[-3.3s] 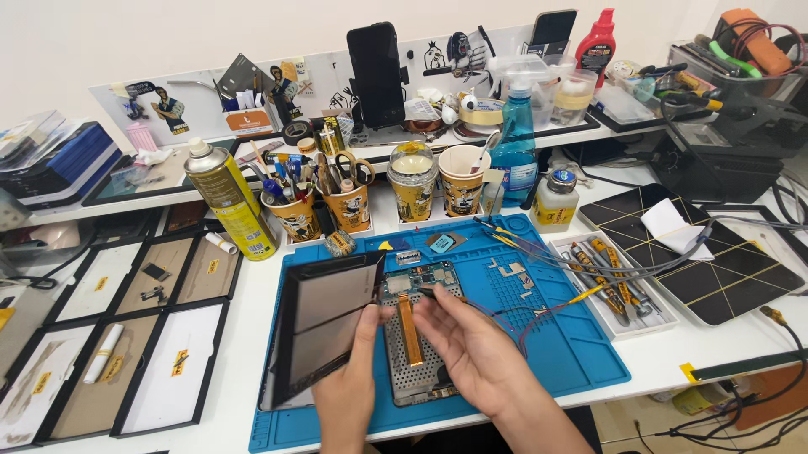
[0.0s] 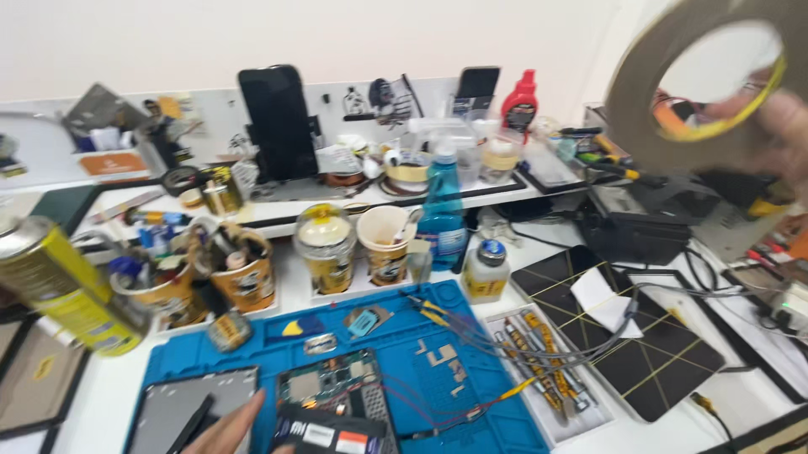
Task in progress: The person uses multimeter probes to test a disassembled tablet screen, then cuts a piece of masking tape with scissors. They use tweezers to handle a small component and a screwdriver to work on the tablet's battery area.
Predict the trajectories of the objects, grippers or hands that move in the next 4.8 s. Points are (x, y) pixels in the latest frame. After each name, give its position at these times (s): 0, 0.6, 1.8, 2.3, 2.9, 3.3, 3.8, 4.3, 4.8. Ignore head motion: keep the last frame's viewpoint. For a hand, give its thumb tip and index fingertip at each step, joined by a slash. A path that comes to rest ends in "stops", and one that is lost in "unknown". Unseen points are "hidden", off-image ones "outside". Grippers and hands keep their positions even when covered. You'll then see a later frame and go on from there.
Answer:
brown tape roll: (717, 78) (305, 376) (309, 385) (309, 368) (175, 379) (188, 393) (233, 413) outside outside
gold-handled scissors: (223, 276) (223, 276) (223, 276) (223, 276) (227, 245) (333, 192) (414, 329) (447, 384) (434, 394)
left hand: (296, 436)/(267, 375) (222, 444)/(299, 358) (227, 437)/(298, 370) (256, 418)/(268, 350) (91, 357)/(115, 319) (164, 364)/(186, 321) (236, 396)/(263, 331) (266, 440)/(299, 385) (261, 427)/(307, 379)
right hand: (729, 116)/(736, 91) (326, 369)/(317, 339) (368, 344)/(365, 322) (359, 332)/(368, 297) (217, 252)/(233, 239) (372, 233)/(364, 204) (463, 372)/(453, 360) (464, 434)/(425, 386) (454, 431)/(416, 394)

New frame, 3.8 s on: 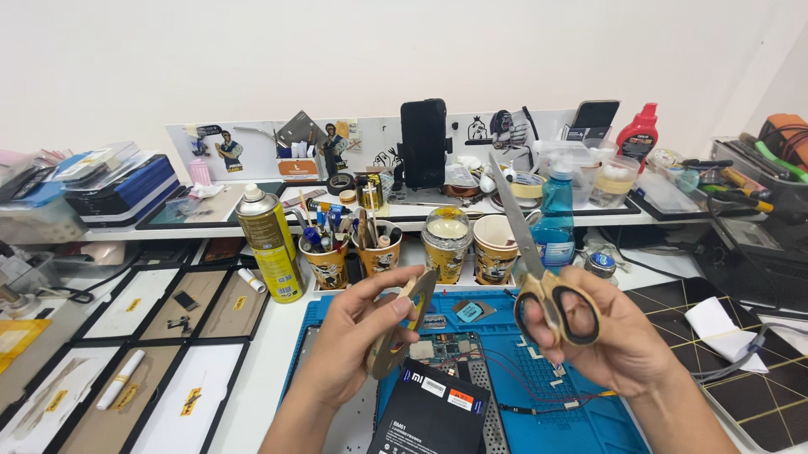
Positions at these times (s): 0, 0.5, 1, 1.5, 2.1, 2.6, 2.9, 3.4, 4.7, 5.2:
brown tape roll: (401, 323) (409, 350) (415, 355) (416, 355) (424, 351) (428, 353) (429, 358) (430, 363) (403, 340) (275, 333)
gold-handled scissors: (540, 277) (554, 340) (543, 346) (546, 344) (537, 340) (537, 340) (537, 342) (544, 343) (546, 327) (532, 324)
left hand: (409, 308)/(421, 275) (431, 336)/(448, 311) (427, 327)/(453, 309) (432, 332)/(453, 312) (429, 329)/(447, 306) (431, 330)/(453, 304) (434, 332)/(453, 315) (438, 336)/(458, 316) (399, 320)/(413, 286) (290, 363)/(301, 320)
right hand: (579, 311)/(568, 308) (568, 381)/(535, 340) (561, 375)/(527, 347) (568, 375)/(531, 345) (552, 376)/(521, 341) (552, 373)/(520, 338) (553, 374)/(520, 341) (559, 370)/(526, 342) (574, 358)/(542, 327) (559, 357)/(528, 322)

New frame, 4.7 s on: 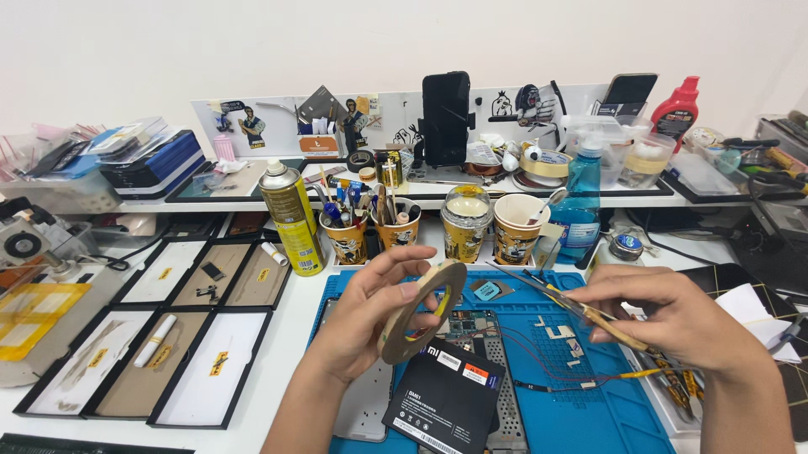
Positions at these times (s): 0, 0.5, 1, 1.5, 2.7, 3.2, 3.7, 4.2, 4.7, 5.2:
brown tape roll: (422, 310) (299, 298) (229, 330) (244, 327) stops
gold-handled scissors: (568, 303) (554, 300) (538, 300) (536, 261) (533, 268) (554, 284) (567, 301) stops
left hand: (419, 290)/(433, 258) (312, 327)/(323, 288) (272, 344)/(292, 311) (411, 257)/(408, 255) (446, 254)/(456, 244) (456, 264)/(456, 256) (467, 280)/(476, 264) (473, 286)/(481, 269) stops
right hand: (595, 336)/(563, 303) (580, 335)/(549, 298) (555, 323)/(523, 293) (550, 302)/(542, 273) (541, 306)/(530, 284) (577, 322)/(560, 300) (588, 329)/(566, 316) stops

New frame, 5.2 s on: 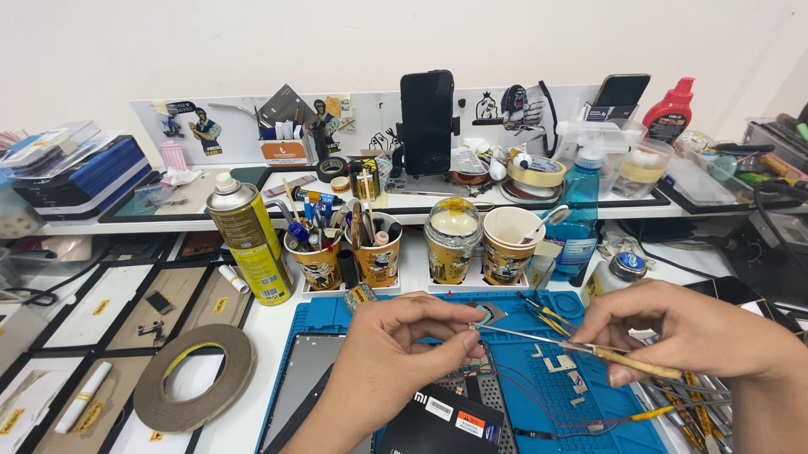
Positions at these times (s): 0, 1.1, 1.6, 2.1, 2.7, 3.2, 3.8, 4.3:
gold-handled scissors: (578, 347) (579, 350) (577, 350) (575, 349) (573, 327) (216, 357) (194, 378) (194, 378)
left hand: (477, 345)/(483, 324) (472, 341)/(483, 331) (474, 345)/(484, 334) (471, 345)/(483, 334) (466, 335)/(475, 290) (448, 349)/(451, 299) (460, 333)/(456, 276) (467, 331)/(468, 295)
right hand: (607, 383)/(574, 355) (606, 384)/(572, 360) (606, 384)/(572, 358) (602, 386)/(573, 357) (614, 381)/(570, 333) (232, 380)/(220, 366) (212, 372)/(192, 360) (785, 401)/(781, 399)

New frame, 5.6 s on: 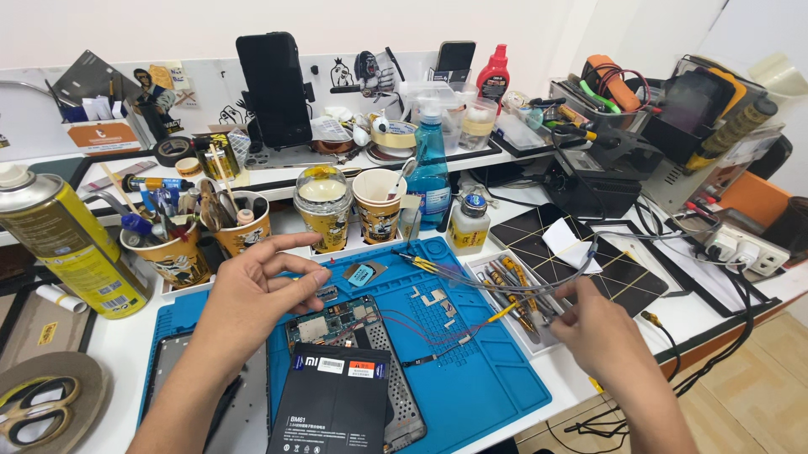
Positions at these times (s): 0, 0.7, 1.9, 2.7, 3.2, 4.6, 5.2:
metal tweezers with orange end: hidden (556, 326) (599, 140) (407, 225) (410, 225) stops
right hand: (554, 327)/(555, 309) (565, 342)/(580, 347) (600, 200)/(596, 193) (387, 239)/(385, 234) (386, 244)/(384, 235) stops

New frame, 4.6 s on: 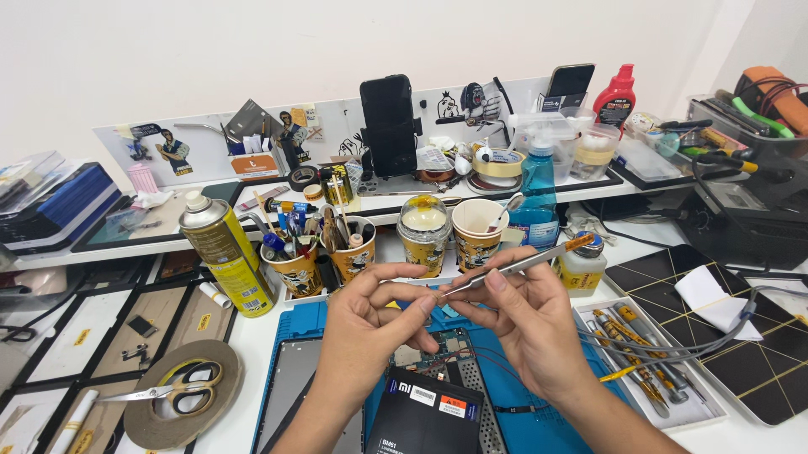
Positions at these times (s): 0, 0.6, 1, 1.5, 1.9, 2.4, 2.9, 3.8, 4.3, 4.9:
black Mi battery: (425, 417) (425, 417) (425, 417) (425, 417) (425, 417) (425, 417) (429, 441) (423, 426) (436, 359) (448, 367)
metal tweezers with orange end: (518, 266) (517, 268) (497, 268) (500, 274) (492, 273) (492, 272) (494, 272) (505, 251) (531, 225) (536, 246)
small piece of tape: (441, 295) (437, 295) (431, 302) (426, 310) (421, 313) (423, 311) (428, 313) (449, 305) (469, 303) (459, 333)
left hand: (430, 306)/(425, 278) (431, 307)/(427, 279) (252, 327)/(276, 304) unknown
right hand: (492, 285)/(488, 273) (489, 284)/(486, 278) (481, 278)/(484, 271) (472, 295)/(471, 286) (462, 297)/(460, 287) (462, 295)/(460, 286) (466, 294)/(463, 288) (489, 267)/(480, 272) (508, 254)/(492, 257) (502, 278)/(488, 284)

